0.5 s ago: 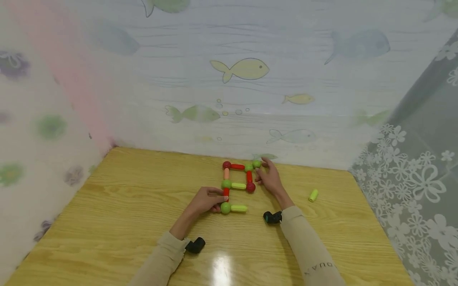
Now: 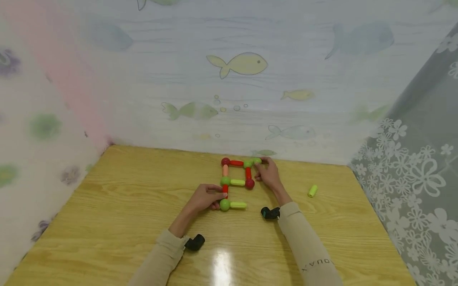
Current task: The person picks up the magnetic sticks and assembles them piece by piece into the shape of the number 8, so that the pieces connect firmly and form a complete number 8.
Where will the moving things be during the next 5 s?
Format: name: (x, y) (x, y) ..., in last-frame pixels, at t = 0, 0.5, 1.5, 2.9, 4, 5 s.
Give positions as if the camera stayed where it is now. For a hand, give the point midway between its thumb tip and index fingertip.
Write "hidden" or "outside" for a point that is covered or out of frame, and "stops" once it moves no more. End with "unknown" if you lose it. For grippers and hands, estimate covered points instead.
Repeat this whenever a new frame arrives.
green magnetic ball: (257, 161) (258, 164) (263, 185) (254, 208) (252, 213) (251, 213)
left hand: (223, 192) (225, 196) (224, 196) (224, 197) (222, 202) (221, 202)
right hand: (255, 160) (257, 164) (261, 182) (250, 208) (251, 213) (288, 199)

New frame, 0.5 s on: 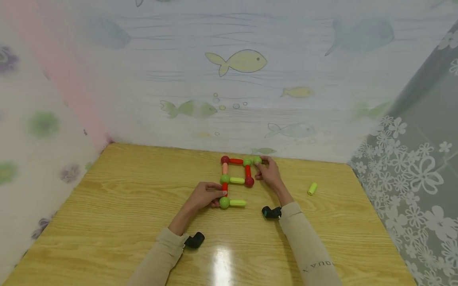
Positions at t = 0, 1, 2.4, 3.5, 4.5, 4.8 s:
green magnetic ball: (258, 160) (262, 180) (251, 202) (250, 208) stops
right hand: (256, 160) (259, 177) (248, 202) (248, 207) (285, 194) (306, 189)

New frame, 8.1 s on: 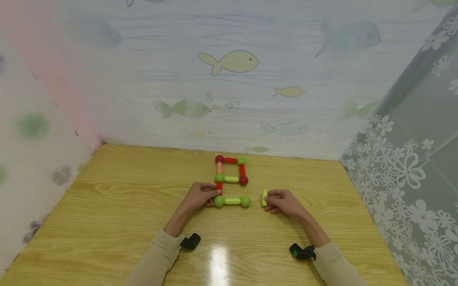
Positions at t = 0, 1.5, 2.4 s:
yellow-green magnetic stick: (265, 198) (243, 189) (244, 191)
right hand: (263, 197) (242, 187) (242, 190)

